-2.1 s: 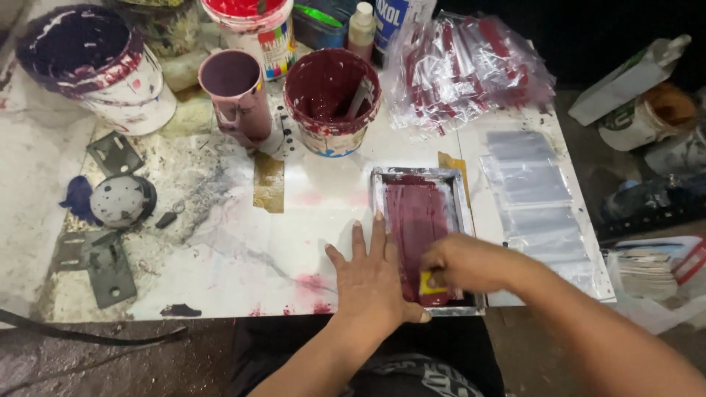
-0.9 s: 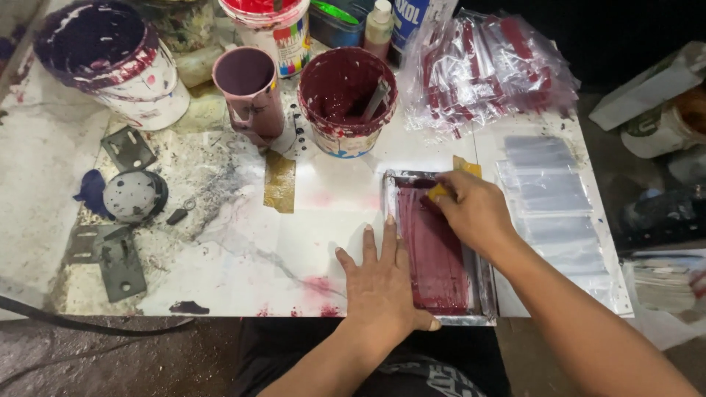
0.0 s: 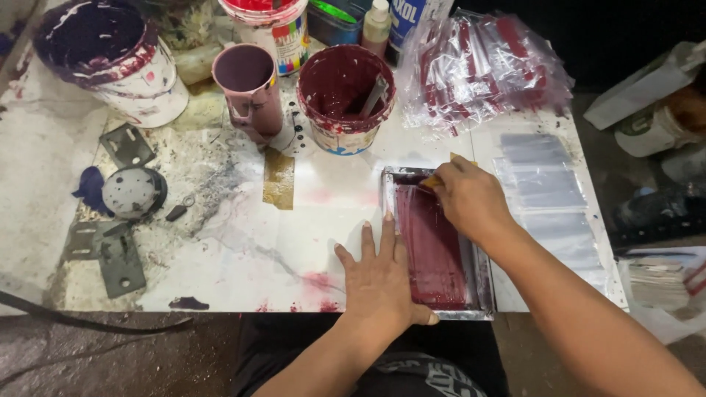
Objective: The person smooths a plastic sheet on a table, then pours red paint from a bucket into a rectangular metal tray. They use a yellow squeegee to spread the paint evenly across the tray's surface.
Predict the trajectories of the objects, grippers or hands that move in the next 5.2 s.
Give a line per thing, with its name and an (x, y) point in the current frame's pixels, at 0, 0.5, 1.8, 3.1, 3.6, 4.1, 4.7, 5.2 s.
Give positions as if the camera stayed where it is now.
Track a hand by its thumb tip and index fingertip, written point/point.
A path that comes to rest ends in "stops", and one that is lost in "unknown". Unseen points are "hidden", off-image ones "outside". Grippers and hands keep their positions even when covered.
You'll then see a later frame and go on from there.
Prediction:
yellow squeegee: (431, 183) (430, 291) (439, 187) (431, 302) (433, 305) (444, 307) stops
left hand: (437, 325)/(397, 242) (434, 322)/(399, 237) (432, 327)/(397, 234) (429, 327)/(396, 232) (415, 308)/(399, 233) (410, 279)/(397, 233) (398, 240)/(379, 230) (388, 248)/(383, 258)
right hand: (438, 185)/(442, 181) (447, 294)/(438, 288) (437, 187)/(442, 184) (442, 314)/(436, 310) (430, 336)/(438, 296) (489, 229)/(497, 242) (488, 235)/(496, 247) (489, 235)/(495, 246)

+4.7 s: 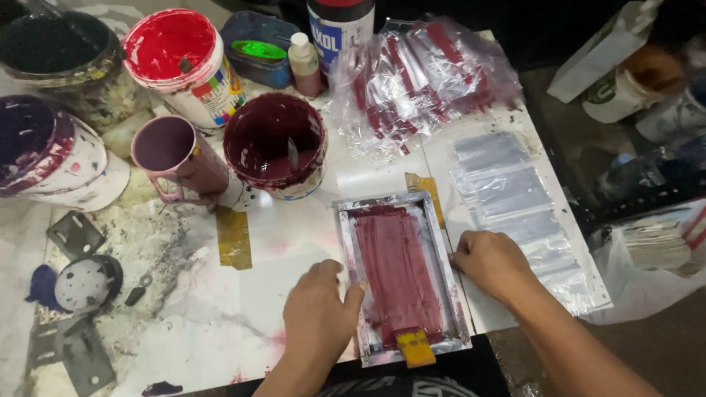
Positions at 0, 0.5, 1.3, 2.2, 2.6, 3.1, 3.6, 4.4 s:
yellow squeegee: (415, 347) (415, 347) (346, 364) (352, 369) stops
rectangular metal screen frame with red paint: (400, 276) (399, 275) (333, 285) (340, 292) (348, 286) stops
left hand: (358, 284)/(341, 274) (352, 291)/(348, 303) (286, 309)/(277, 318) (295, 309)/(285, 324) stops
right hand: (452, 257)/(463, 268) (453, 256)/(463, 265) (450, 258)/(463, 265) (423, 361)/(416, 347) (425, 363)/(417, 345) (424, 368)/(418, 350) stops

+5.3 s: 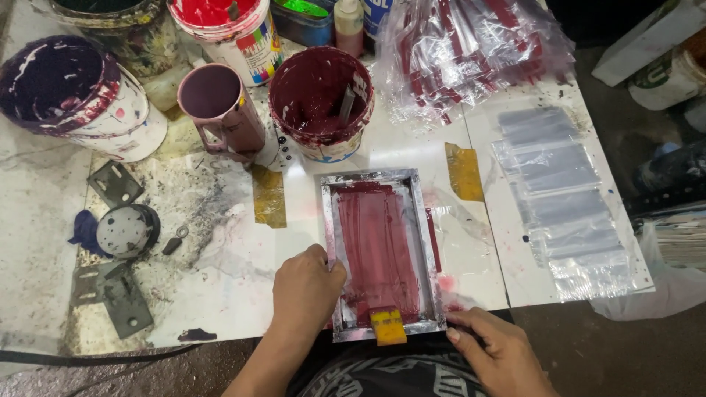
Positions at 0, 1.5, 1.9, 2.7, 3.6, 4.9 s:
yellow squeegee: (388, 326) (388, 326) (388, 326) (388, 326) (379, 326) (358, 192)
left hand: (334, 266)/(324, 279) (332, 266)/(322, 280) (333, 265)/(322, 280) (343, 265)/(329, 238) (359, 339)/(336, 257) (356, 345)/(334, 255)
right hand: (453, 335)/(446, 315) (450, 335)/(444, 314) (448, 336)/(439, 309) (439, 333)/(434, 311) (387, 341)/(382, 325) (364, 192)/(372, 196)

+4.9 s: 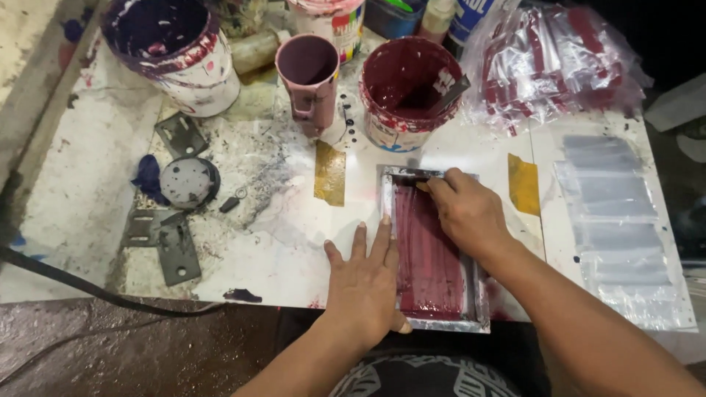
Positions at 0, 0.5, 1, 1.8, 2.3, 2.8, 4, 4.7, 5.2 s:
yellow squeegee: (426, 185) (426, 310) (435, 228) (431, 188) (427, 294) (439, 241) (431, 183) (433, 308) (423, 195)
right hand: (433, 187)/(439, 191) (427, 313)/(440, 319) (442, 228)/(436, 227) (443, 188)/(439, 184) (436, 302)/(428, 290) (446, 249)/(435, 249) (436, 189)/(438, 182) (434, 314)/(435, 311) (430, 201)/(429, 195)

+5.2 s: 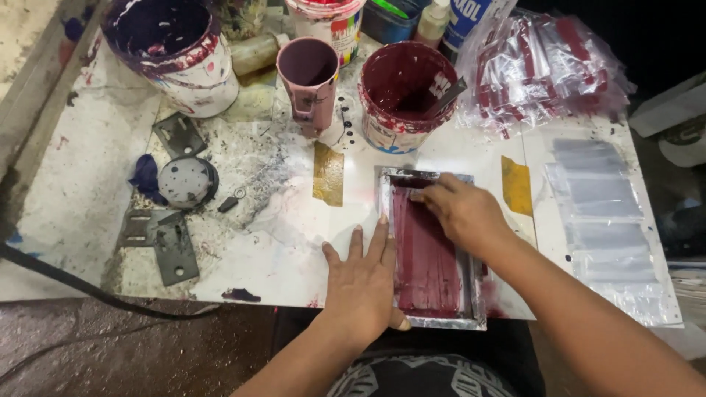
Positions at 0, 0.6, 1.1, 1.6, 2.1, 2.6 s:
yellow squeegee: (419, 196) (426, 313) (435, 208) (435, 267) (434, 227) (425, 242)
right hand: (426, 202)/(425, 196) (431, 322)/(428, 317) (444, 210)/(435, 202) (451, 284)/(433, 265) (445, 230)/(442, 234) (435, 252)/(421, 236)

